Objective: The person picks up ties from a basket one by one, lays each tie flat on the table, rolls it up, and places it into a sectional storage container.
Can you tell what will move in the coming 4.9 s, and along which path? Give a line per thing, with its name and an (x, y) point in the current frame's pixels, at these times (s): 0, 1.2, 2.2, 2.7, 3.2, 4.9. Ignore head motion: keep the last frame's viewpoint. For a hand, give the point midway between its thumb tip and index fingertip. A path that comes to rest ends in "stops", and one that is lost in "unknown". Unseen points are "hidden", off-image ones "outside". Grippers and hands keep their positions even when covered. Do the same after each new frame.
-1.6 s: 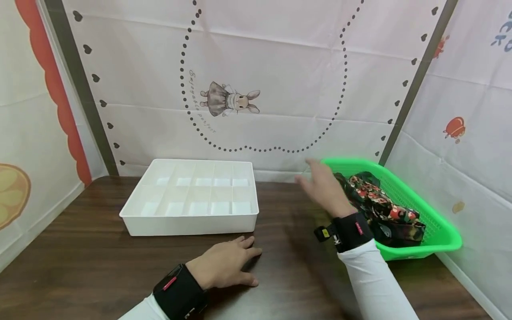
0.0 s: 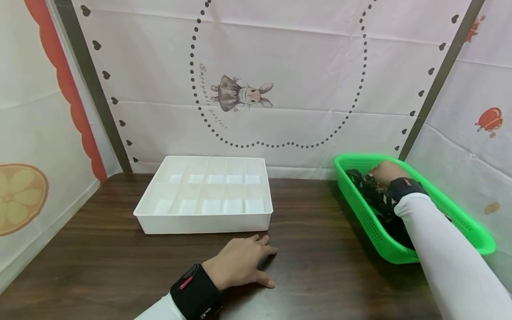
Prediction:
colorful patterned tie: (379, 190) (382, 183) (331, 207) (241, 255) (221, 265) (244, 275)
left hand: (265, 266) (266, 266) (239, 215) (140, 240) (89, 225) (114, 244)
right hand: (363, 176) (358, 157) (259, 203) (241, 246) (268, 254) (371, 286)

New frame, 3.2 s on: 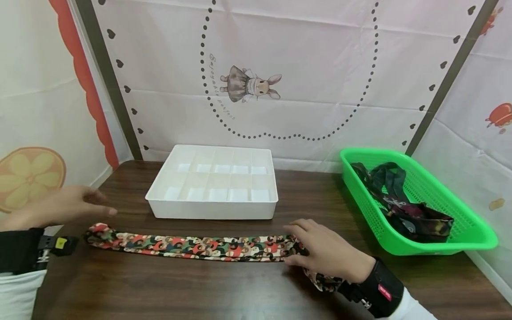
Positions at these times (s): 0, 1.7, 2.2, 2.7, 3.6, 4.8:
colorful patterned tie: (228, 249) (249, 259) (262, 269) (271, 267) (293, 269) (299, 269)
left hand: (104, 209) (127, 227) (124, 229) (137, 244) (130, 244) (139, 248)
right hand: (273, 241) (370, 275) (384, 290) (375, 282) (149, 238) (144, 245)

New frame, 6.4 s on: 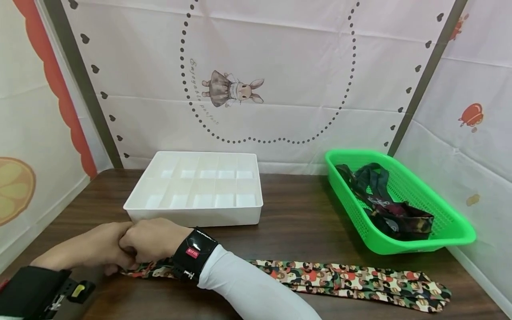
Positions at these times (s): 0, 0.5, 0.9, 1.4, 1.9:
left hand: (129, 253) (133, 252) (133, 253) (136, 251) (140, 254)
right hand: (128, 258) (133, 254) (136, 254) stops

